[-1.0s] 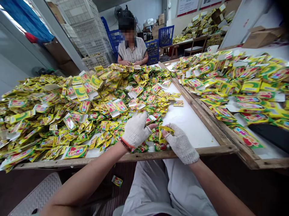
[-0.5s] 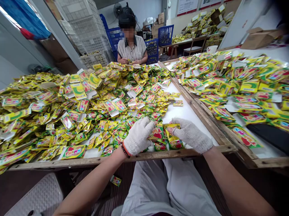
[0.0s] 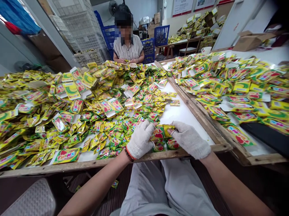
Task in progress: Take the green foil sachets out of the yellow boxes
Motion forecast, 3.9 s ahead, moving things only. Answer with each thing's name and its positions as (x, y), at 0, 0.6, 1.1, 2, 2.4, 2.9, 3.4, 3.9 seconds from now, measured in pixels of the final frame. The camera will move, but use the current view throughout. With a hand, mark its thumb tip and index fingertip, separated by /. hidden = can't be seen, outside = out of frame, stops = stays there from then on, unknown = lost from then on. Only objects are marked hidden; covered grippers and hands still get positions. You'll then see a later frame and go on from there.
small yellow printed box: (163, 132) (157, 136) (151, 128) hidden hidden hidden hidden hidden
bunch of yellow and green foil sachets: (164, 100) (164, 100) (164, 100) (164, 95) (148, 108) (135, 114) (140, 128) (131, 112)
left hand: (155, 140)/(157, 124) (152, 140)/(159, 125) (154, 130)/(148, 124) (140, 140)/(135, 130) (143, 148)/(129, 130) (131, 130)/(124, 122) (134, 147)/(122, 126) (118, 120)/(118, 117)
right hand: (168, 130)/(167, 130) (161, 144)/(157, 146) (160, 128)/(160, 130) (169, 90)/(169, 90) (149, 105)/(150, 99) (130, 107)/(131, 101) (154, 137)/(149, 119) (140, 111)/(142, 112)

